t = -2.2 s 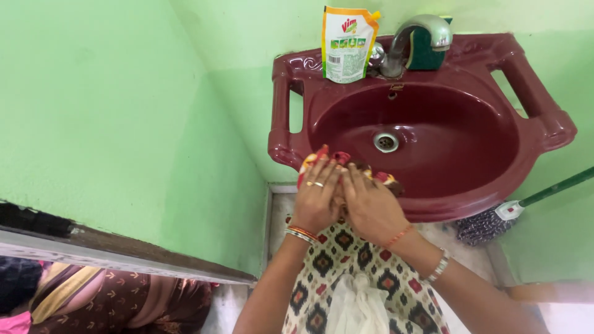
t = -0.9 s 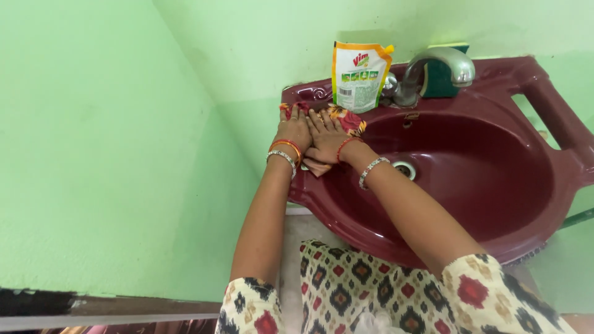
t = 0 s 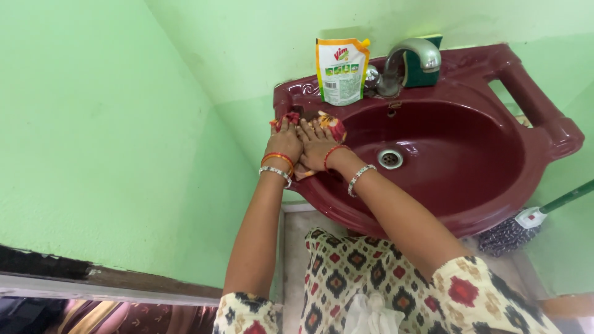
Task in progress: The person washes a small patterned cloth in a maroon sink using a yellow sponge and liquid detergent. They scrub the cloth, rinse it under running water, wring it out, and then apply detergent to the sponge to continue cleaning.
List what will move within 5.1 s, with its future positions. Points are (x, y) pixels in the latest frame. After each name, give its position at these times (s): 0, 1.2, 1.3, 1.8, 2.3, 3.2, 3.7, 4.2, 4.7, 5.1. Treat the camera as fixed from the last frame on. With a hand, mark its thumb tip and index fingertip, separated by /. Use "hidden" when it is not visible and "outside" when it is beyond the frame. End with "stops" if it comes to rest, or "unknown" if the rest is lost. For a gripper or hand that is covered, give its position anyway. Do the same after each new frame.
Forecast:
red and brown floral cloth: (310, 132) (311, 116) (311, 114) (312, 129) (330, 177) (390, 202) (394, 200) (392, 198) (390, 198) (386, 197)
left hand: (296, 133)/(291, 122) (291, 118)/(288, 106) (293, 112)/(288, 100) (292, 129)/(288, 116) (309, 189)/(308, 171) (362, 204)/(368, 197) (361, 203)/(368, 197) (360, 202)/(367, 194) (364, 205)/(370, 193) (361, 206)/(367, 196)
right hand: (299, 157)/(299, 126) (292, 139)/(295, 111) (293, 136)/(296, 106) (298, 153)/(297, 122) (331, 225)/(313, 175) (378, 227)/(381, 213) (380, 228)/(385, 205) (377, 226)/(382, 202) (377, 227)/(380, 204) (375, 226)/(377, 204)

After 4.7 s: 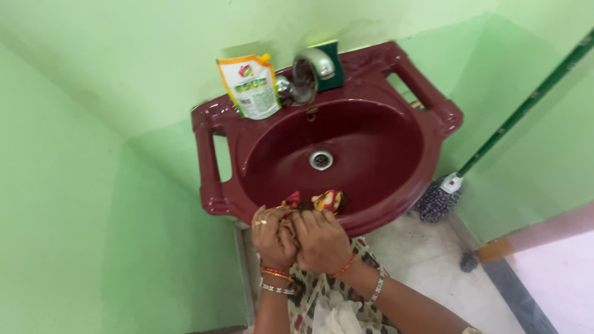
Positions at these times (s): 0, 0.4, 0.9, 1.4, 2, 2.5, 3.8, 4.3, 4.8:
red and brown floral cloth: (305, 209) (302, 209) (302, 207) (303, 207) (302, 212) (303, 214) (314, 212) stops
left hand: (283, 222)/(286, 209) (281, 224)/(285, 212) (280, 223)/(285, 212) (280, 226)/(284, 213) (281, 227)/(285, 214) (285, 224)/(287, 215) (307, 215)/(300, 217) stops
right hand: (300, 241)/(297, 217) (297, 240)/(294, 218) (299, 241)/(295, 216) (297, 241)/(294, 214) (305, 240)/(298, 218) (302, 238)/(301, 220) (320, 227)/(322, 223) (319, 226)/(324, 225) (321, 227)/(327, 225)

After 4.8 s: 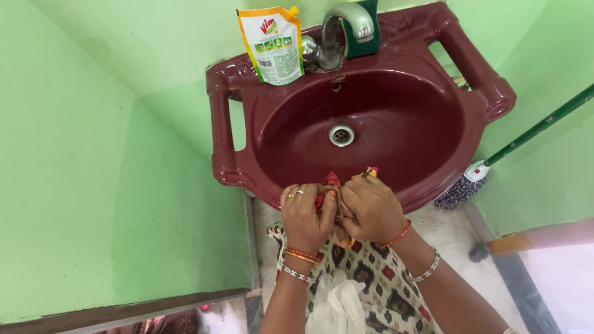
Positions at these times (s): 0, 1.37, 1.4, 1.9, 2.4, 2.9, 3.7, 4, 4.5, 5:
red and brown floral cloth: (342, 193) (355, 189) (354, 187) (351, 185) (350, 185) (352, 183) (361, 178) (359, 172) (364, 173) (370, 166)
left hand: (332, 193)/(324, 192) (348, 189)/(341, 194) (348, 190)/(340, 194) (346, 192)/(339, 196) (347, 192)/(340, 197) (349, 194)/(340, 197) (349, 188)/(346, 196) (349, 180)/(345, 187) (352, 180)/(343, 187) (343, 174)/(333, 185)
right hand: (343, 207)/(351, 206) (360, 188)/(367, 191) (360, 188)/(367, 192) (359, 182)/(368, 195) (360, 183)/(368, 197) (360, 184)/(369, 195) (358, 179)/(367, 191) (360, 173)/(365, 181) (370, 191)/(371, 186) (345, 175)/(349, 175)

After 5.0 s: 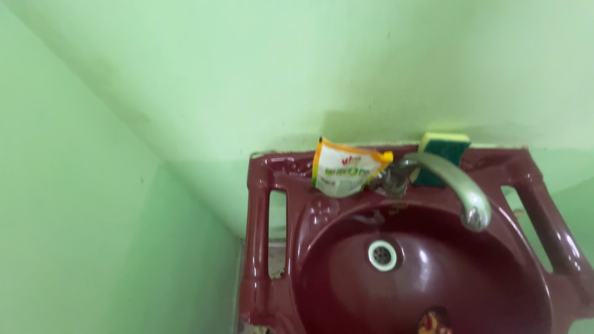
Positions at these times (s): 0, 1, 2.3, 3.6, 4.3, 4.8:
red and brown floral cloth: (432, 324) outside (426, 321) (510, 168) (529, 168) (547, 173)
Vim liquid detergent pouch: (345, 170) (345, 170) (345, 170) (345, 170) (356, 177) (348, 172)
left hand: (400, 328)/(383, 332) outside (435, 297)/(415, 284) (378, 205)/(356, 192) (372, 195)/(317, 160) (356, 188)/(322, 168)
right hand: (400, 327)/(401, 320) (409, 331)/outside (419, 333)/(420, 281) (489, 191)/(543, 152) (502, 185)/(550, 157) (472, 207)/(482, 193)

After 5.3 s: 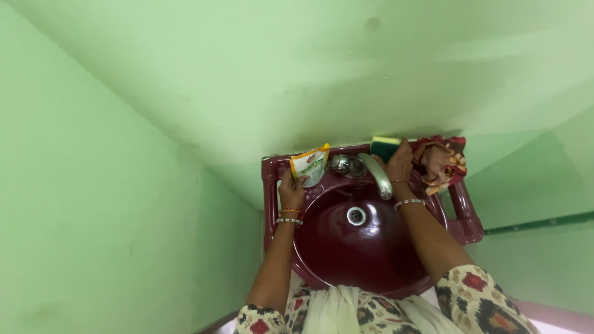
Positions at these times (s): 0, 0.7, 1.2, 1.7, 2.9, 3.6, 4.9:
Vim liquid detergent pouch: (310, 165) (327, 159) (412, 141) (407, 153) (406, 159) (394, 152) (395, 152)
yellow and green sponge: (384, 149) (399, 208) (407, 206) (409, 194) (403, 199) (423, 202) (417, 200)
left hand: (304, 175)/(299, 169) (310, 160)/(310, 159) (398, 138)/(398, 132) (394, 156)/(399, 145) (409, 146)/(410, 136) (417, 156)/(416, 148) (414, 159)/(414, 148)
right hand: (374, 156)/(403, 136) (394, 205)/(409, 189) (404, 204)/(413, 186) (404, 192)/(417, 166) (403, 195)/(407, 176) (434, 193)/(419, 191) (429, 193)/(409, 181)

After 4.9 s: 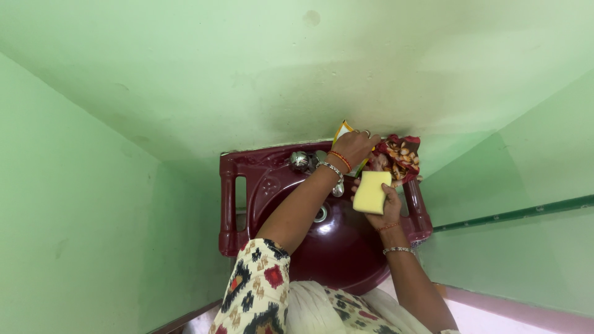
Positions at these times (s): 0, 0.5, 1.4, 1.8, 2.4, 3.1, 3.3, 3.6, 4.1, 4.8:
red and brown floral cloth: (395, 159) (395, 159) (395, 159) (395, 159) (404, 204) (441, 315) (427, 316) (406, 313) stops
Vim liquid detergent pouch: (352, 144) (352, 144) (365, 162) stops
yellow and green sponge: (372, 192) (372, 190) (361, 216) (353, 230) (355, 241) (369, 247) (362, 248) (357, 245) (350, 237) (365, 222)
left hand: (370, 152)/(370, 140) (363, 144)/(368, 137) (327, 202)/(322, 209) (351, 233)/(337, 217) (354, 244)/(342, 229) (366, 245)/(360, 235) (358, 247)/(352, 236) (353, 245)/(340, 225) (346, 241)/(354, 230) (363, 225)/(365, 217)
right hand: (384, 185)/(366, 174) (386, 185)/(367, 172) (367, 211)/(366, 207) (381, 194)/(397, 187) (397, 209)/(403, 204) (424, 304)/(435, 304) (436, 305)/(440, 307) (431, 259)/(434, 255) (386, 170)/(394, 164) (380, 170)/(384, 164)

